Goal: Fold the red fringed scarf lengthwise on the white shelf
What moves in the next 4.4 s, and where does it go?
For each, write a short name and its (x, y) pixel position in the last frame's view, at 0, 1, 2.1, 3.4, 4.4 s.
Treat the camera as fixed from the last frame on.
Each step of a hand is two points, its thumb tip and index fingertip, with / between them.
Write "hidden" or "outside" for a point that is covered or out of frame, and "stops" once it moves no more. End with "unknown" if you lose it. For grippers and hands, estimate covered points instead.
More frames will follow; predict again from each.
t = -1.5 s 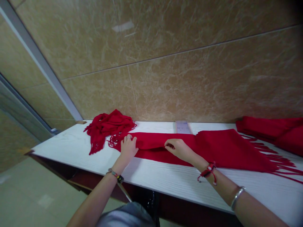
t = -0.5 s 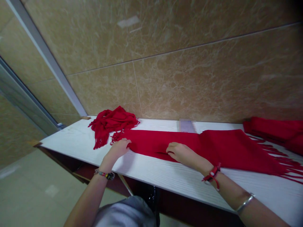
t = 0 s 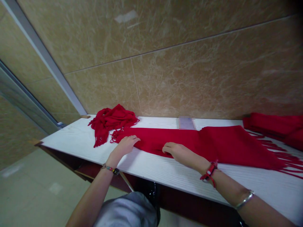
long red fringed scarf: (185, 143) (185, 141) (186, 141) (186, 142) (178, 143)
left hand: (132, 144)/(140, 140) (119, 142)/(124, 140) (113, 141)/(117, 141) (116, 142)/(119, 141) (159, 139)/(156, 134)
right hand: (168, 152)/(162, 155) (170, 150)/(167, 151) (175, 152)/(173, 155) (179, 158)/(177, 160) (186, 152)/(184, 138)

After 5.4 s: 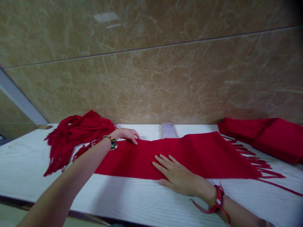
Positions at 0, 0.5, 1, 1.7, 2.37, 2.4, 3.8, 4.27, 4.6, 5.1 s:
left hand: (136, 145)/(139, 142) (139, 142)/(140, 141) (151, 142)/(151, 141) (124, 146)/(125, 143) (118, 146)/(121, 142) (119, 146)/(122, 141) (118, 143)/(117, 143) (105, 146)/(106, 141) (103, 145)/(108, 138) (97, 172)/(106, 159)

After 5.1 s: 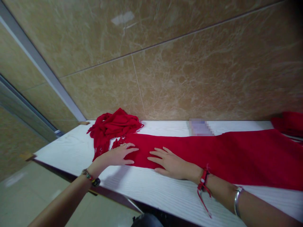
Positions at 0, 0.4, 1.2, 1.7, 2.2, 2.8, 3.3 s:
left hand: (132, 161)/(138, 151) (125, 151)/(133, 150) (110, 151)/(114, 151) (115, 154)/(122, 146) (112, 146)/(114, 146) (112, 146)/(119, 145) (104, 145)/(111, 144)

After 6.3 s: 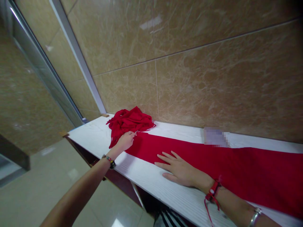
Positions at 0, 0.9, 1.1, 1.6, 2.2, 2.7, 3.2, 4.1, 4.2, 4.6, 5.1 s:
left hand: (132, 138)/(136, 136) (122, 134)/(128, 133) (133, 135)/(138, 132) (132, 133)/(134, 131) (132, 133)/(136, 131) (142, 138)/(144, 133) (137, 137)/(138, 133) (149, 142)/(151, 137) (149, 144)/(151, 135) (146, 142)/(151, 134) (145, 139)/(149, 134)

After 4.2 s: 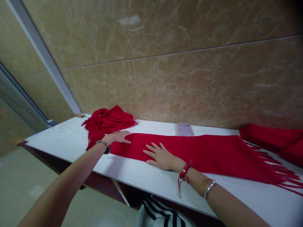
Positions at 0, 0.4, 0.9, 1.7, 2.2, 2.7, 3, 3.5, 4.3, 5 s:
left hand: (130, 142)/(132, 134) (127, 141)/(132, 133) (126, 138)/(131, 133) (124, 147)/(128, 142) (113, 126)/(119, 125) (112, 124)/(119, 124) (116, 135)/(121, 134) (118, 129)/(120, 130) (115, 124)/(117, 124) unknown

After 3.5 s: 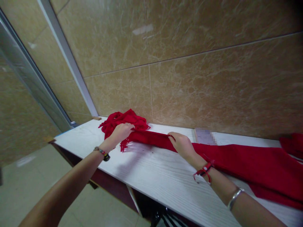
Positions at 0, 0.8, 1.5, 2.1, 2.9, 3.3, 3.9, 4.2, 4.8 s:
long red fringed scarf: (204, 157) (204, 156) (203, 157) (200, 163) stops
left hand: (133, 133)/(135, 133) (130, 127)/(132, 127) unknown
right hand: (170, 137)/(167, 136) (171, 136)/(168, 136) (174, 135)/(171, 134) (163, 166)/(162, 167) unknown

